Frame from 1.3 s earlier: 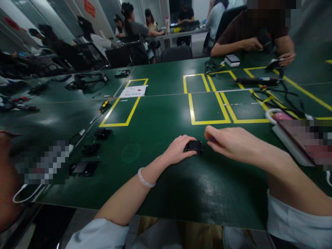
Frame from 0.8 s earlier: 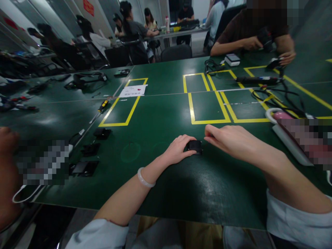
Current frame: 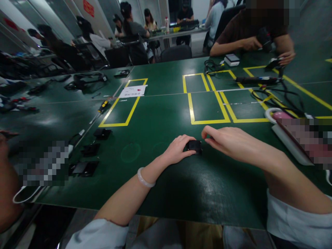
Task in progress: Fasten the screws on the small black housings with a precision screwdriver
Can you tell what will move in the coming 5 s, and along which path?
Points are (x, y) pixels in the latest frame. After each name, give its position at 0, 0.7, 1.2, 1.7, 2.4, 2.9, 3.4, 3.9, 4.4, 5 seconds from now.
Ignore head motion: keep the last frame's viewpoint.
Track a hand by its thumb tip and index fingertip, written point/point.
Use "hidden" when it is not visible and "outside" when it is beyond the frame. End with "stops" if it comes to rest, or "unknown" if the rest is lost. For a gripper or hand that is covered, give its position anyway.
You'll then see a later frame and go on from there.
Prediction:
thin precision screwdriver: (204, 139) (204, 138) (203, 138) (201, 139) (203, 138) (205, 138) (204, 138) (207, 137) (210, 134) (211, 136)
right hand: (207, 140)/(207, 140) (207, 138)/(208, 139) (205, 138)/(209, 139) (204, 139)/(207, 139) (206, 139)/(209, 140) (208, 138)/(210, 139) (207, 139)/(212, 139) (210, 136)/(214, 137) (213, 134)/(216, 135) (214, 135)/(216, 136)

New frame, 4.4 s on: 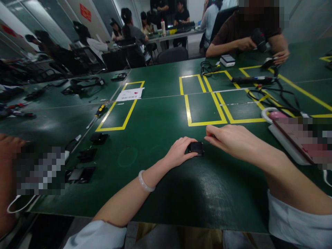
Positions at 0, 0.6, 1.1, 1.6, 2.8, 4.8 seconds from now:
left hand: (199, 154)/(198, 143) (197, 154)/(198, 143) (197, 154)/(198, 143) (197, 154)/(198, 142) (102, 158)/(100, 155) (89, 160)/(89, 160)

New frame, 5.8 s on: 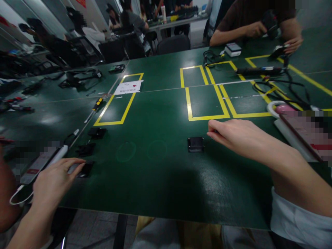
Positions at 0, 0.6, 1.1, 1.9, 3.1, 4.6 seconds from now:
left hand: (83, 163)/(83, 163) (85, 164)/(86, 164) (87, 164)/(89, 164) (138, 139)/(140, 132) (200, 149)/(200, 139) (200, 149)/(199, 139)

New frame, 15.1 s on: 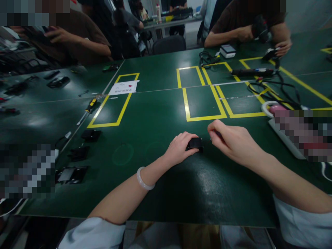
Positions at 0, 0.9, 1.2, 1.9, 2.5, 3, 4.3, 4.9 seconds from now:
small black housing: (195, 144) (195, 144) (195, 144) (195, 144) (198, 135) (197, 129) stops
thin precision screwdriver: (209, 131) (208, 131) (210, 131) (212, 130) (211, 120) (206, 115) (204, 117) (205, 118)
left hand: (199, 150)/(199, 140) (199, 150)/(198, 139) (199, 150)/(199, 139) (198, 149)/(199, 139) (202, 140)/(202, 130) (199, 135)/(200, 125) stops
right hand: (211, 134)/(210, 135) (209, 134)/(209, 133) (212, 134)/(210, 134) (213, 134)/(213, 134) (213, 122)/(214, 123) (207, 115)/(209, 118) (206, 117)/(209, 121) (206, 118)/(209, 121)

